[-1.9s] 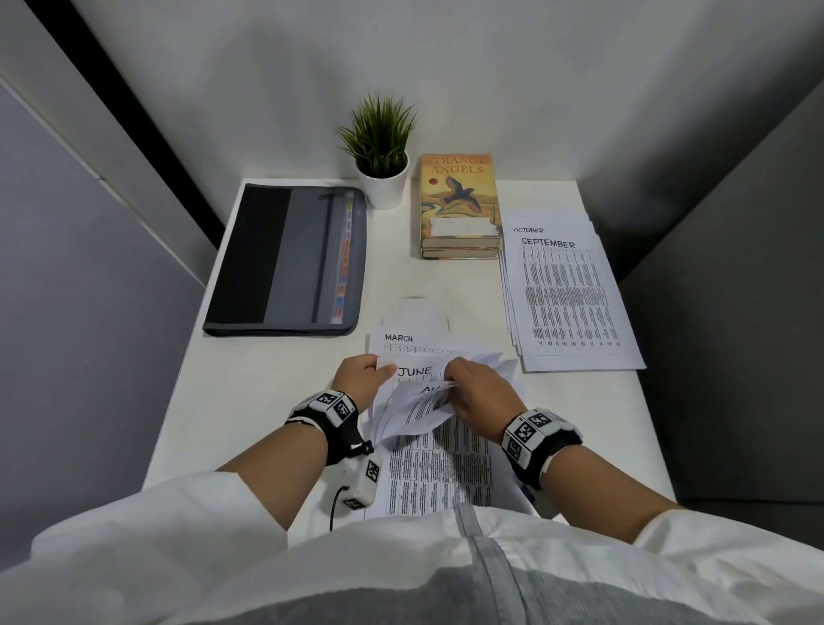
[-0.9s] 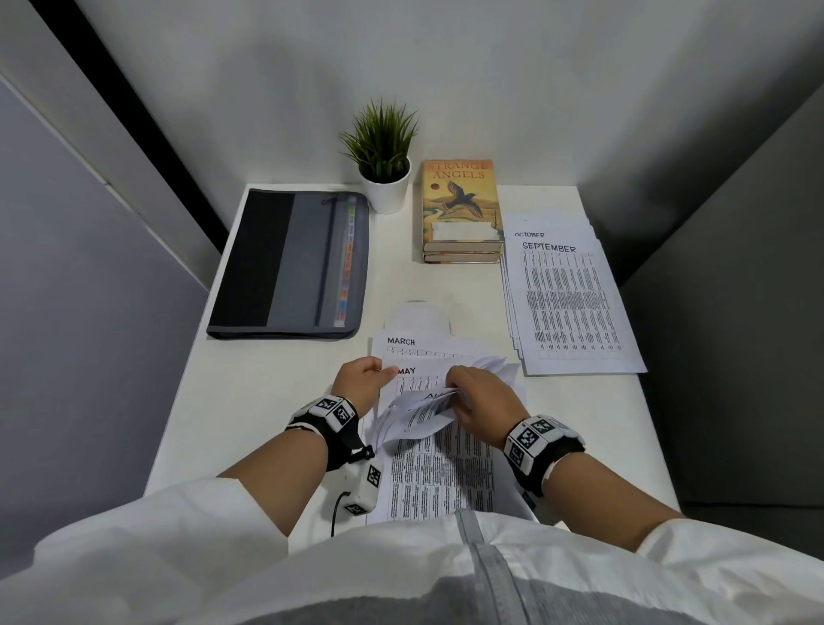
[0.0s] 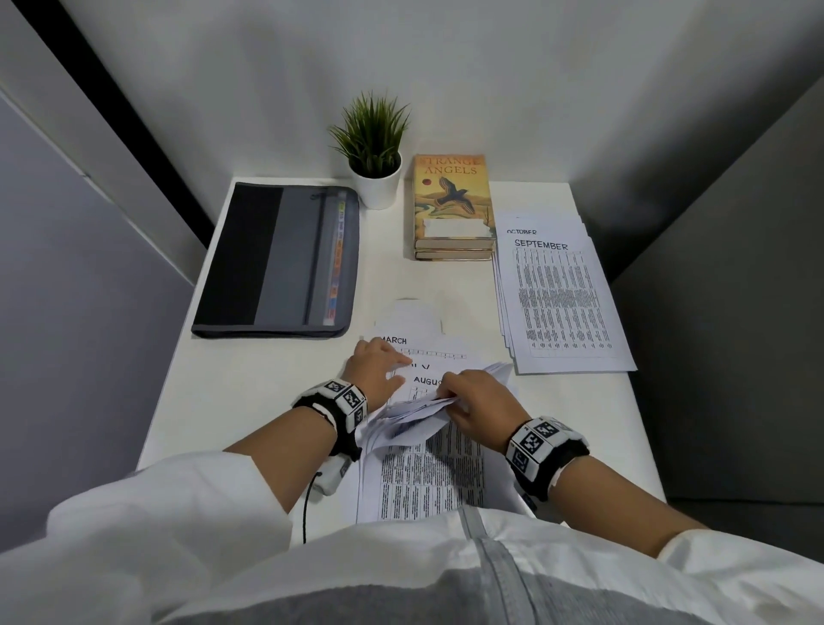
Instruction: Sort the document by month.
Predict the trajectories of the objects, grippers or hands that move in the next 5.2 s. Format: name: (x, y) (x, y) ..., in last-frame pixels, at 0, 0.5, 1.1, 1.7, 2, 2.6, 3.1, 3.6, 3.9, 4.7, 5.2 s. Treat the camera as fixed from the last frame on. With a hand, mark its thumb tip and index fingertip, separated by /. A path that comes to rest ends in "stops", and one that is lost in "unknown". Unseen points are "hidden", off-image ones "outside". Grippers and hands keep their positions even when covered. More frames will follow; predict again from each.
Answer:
August printed sheets: (427, 388) (429, 385) (414, 374) (430, 258) (438, 226) (463, 258) (430, 213) (454, 238) (543, 287) (571, 312) (568, 315)
left hand: (402, 375)/(410, 361) (409, 377)/(404, 380) (396, 334)/(397, 342) (390, 237)/(376, 219) (365, 211)/(356, 193) (396, 266)/(391, 263) (372, 231)/(363, 228) (400, 254)/(390, 248) (420, 344)/(415, 323) (405, 370)/(410, 363) (408, 389)/(405, 388)
right hand: (448, 405)/(446, 400) (444, 393)/(448, 393) (450, 364)/(452, 357) (448, 198)/(462, 184) (494, 225)/(535, 195) (488, 287)/(484, 265) (479, 296)/(496, 296) (504, 325)/(511, 333) (564, 357)/(565, 363) (590, 386)/(583, 391) (444, 364)/(440, 370)

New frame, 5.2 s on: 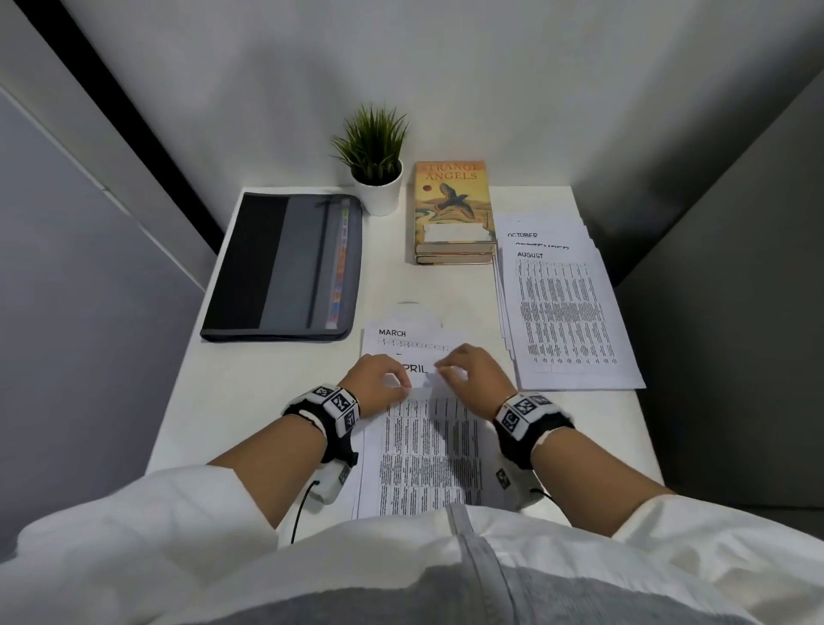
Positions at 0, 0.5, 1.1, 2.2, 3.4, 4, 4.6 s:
left hand: (406, 390)/(404, 389) (391, 381)/(392, 369) (395, 391)/(387, 389) (379, 379)/(384, 369) (395, 392)/(389, 391) (404, 391)/(402, 395) (398, 392)/(392, 390)
right hand: (442, 365)/(438, 371) (440, 380)/(437, 376) (435, 382)/(435, 400) (441, 381)/(456, 407) (439, 406)/(440, 405) (438, 409)/(440, 403) (442, 413)/(443, 410)

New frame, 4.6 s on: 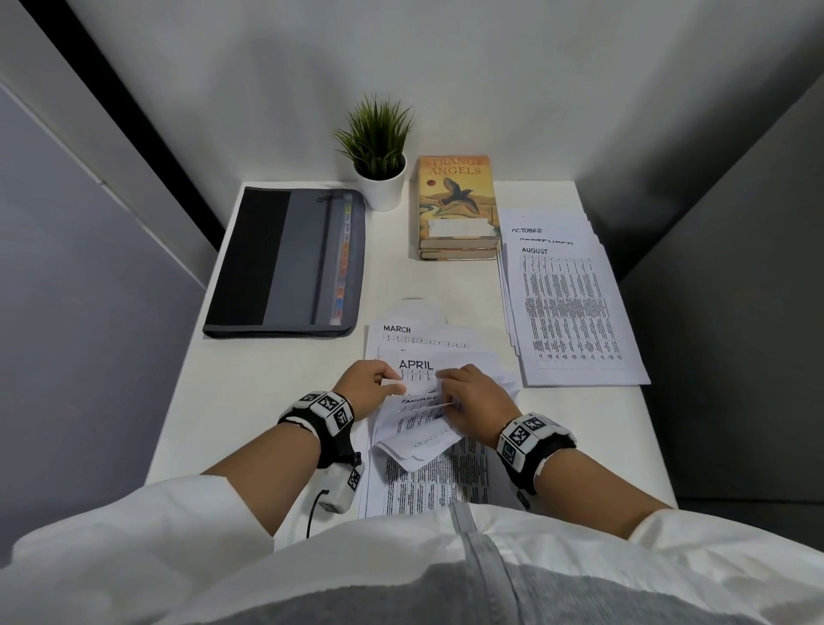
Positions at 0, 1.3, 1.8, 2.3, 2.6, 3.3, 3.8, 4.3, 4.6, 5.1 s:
July printed sheets: hidden hidden hidden hidden (423, 380) (422, 378) (438, 374) (434, 370) (430, 363) (432, 357)
left hand: (404, 389)/(397, 386) (399, 370)/(390, 374) (402, 360)/(386, 380) (409, 378)/(402, 377) (400, 366)/(382, 381) (402, 384)/(391, 394) (408, 362)/(397, 379) (404, 385)/(391, 395) (404, 352)/(388, 374) (393, 338)/(401, 337)
right hand: (449, 410)/(450, 407) (444, 409)/(444, 406) (443, 406)/(445, 398) (449, 410)/(449, 405) (448, 412)/(447, 408) (448, 406)/(442, 395) (444, 404)/(431, 405) (459, 365)/(459, 375) (451, 364)/(445, 356) (455, 375)/(450, 381)

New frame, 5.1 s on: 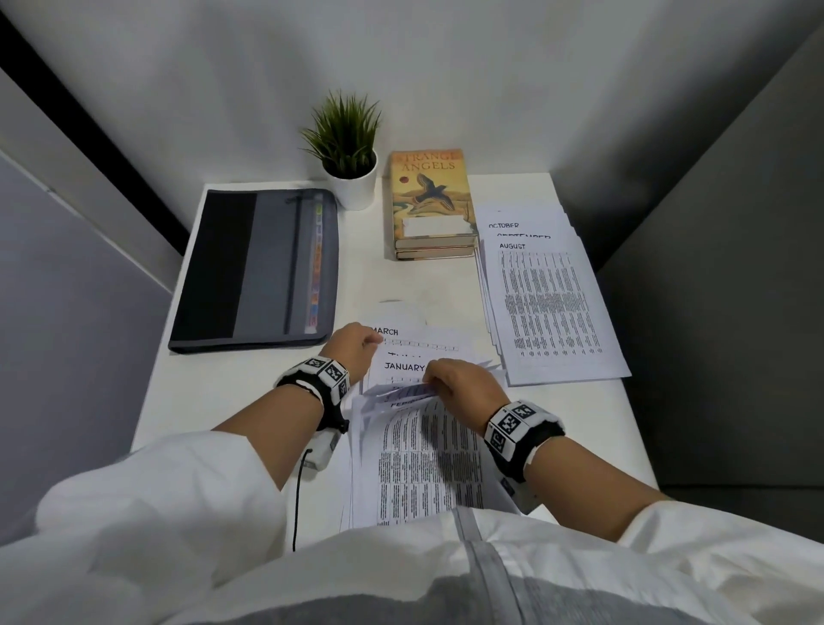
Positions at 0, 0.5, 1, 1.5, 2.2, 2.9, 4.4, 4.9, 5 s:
July printed sheets: (412, 362) (413, 356) (403, 360) (381, 374) (410, 257) (440, 247) (559, 319) stops
left hand: (372, 344)/(380, 342) (376, 345)/(377, 349) (371, 336)/(374, 340) (362, 305)/(371, 298) (332, 234)/(327, 219) (375, 243)/(365, 240) (379, 381)/(378, 377) (372, 383)/(355, 397) (373, 386)/(353, 400)
right hand: (437, 381)/(432, 387) (434, 384)/(429, 388) (428, 370)/(427, 364) (407, 314)/(410, 311) (466, 254)/(506, 225) (476, 269)/(473, 246) (567, 386)/(566, 390) (506, 367)/(506, 386) (457, 367)/(462, 369)

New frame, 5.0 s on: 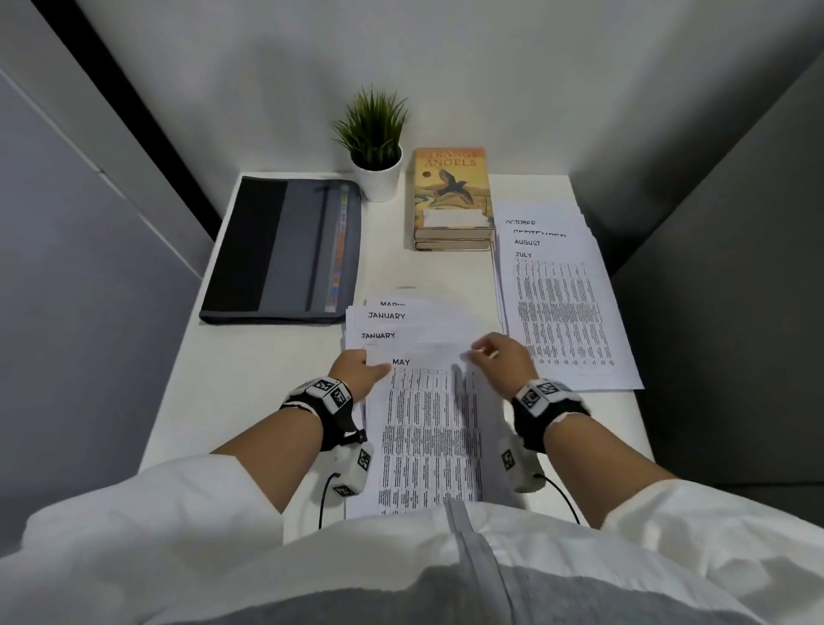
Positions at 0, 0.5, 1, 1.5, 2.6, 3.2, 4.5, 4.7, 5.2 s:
left hand: (386, 364)/(367, 374) (395, 348)/(385, 361) (392, 364)/(385, 359) (373, 374)/(400, 371) (378, 363)/(378, 367) (372, 347)/(364, 344) (386, 347)/(373, 366) (383, 358)/(384, 360) (384, 356)/(376, 369)
right hand: (467, 350)/(472, 353) (436, 372)/(440, 372) (433, 358)/(430, 360) (431, 355)/(422, 354) (426, 362)/(421, 354) (429, 358)/(437, 372) (425, 384)/(430, 381) (426, 386)/(429, 383) (428, 391)/(429, 389)

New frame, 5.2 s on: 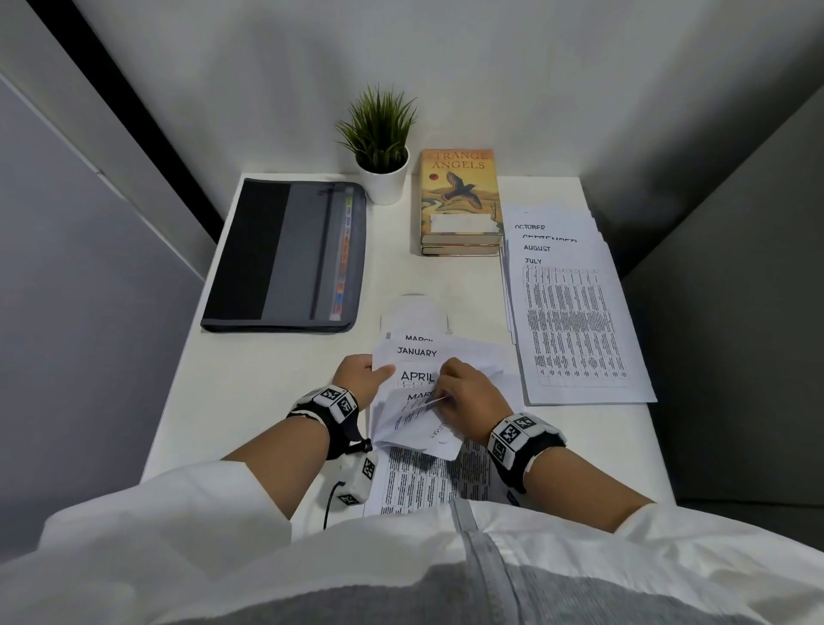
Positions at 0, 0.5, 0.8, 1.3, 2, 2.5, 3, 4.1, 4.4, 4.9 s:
stack of printed month sheets: (436, 432) (437, 432) (436, 432) (435, 433) (434, 432) (433, 434) (435, 449) (434, 445) (434, 437) (437, 431)
left hand: (391, 367)/(383, 381) (390, 361)/(382, 379) (389, 361)/(384, 377) (391, 365)/(388, 376) (401, 370)/(397, 367) (395, 374)/(394, 370) (386, 363)/(378, 361) (391, 382)/(399, 379) (353, 372)/(372, 350) (394, 359)/(376, 370)
right hand: (436, 404)/(437, 402) (437, 404)/(437, 402) (437, 399)/(438, 399) (438, 410)/(438, 409) (435, 405)/(435, 402) (435, 399)/(430, 396) (440, 394)/(428, 393) (440, 363)/(429, 340) (444, 373)/(439, 369) (444, 371)/(439, 369)

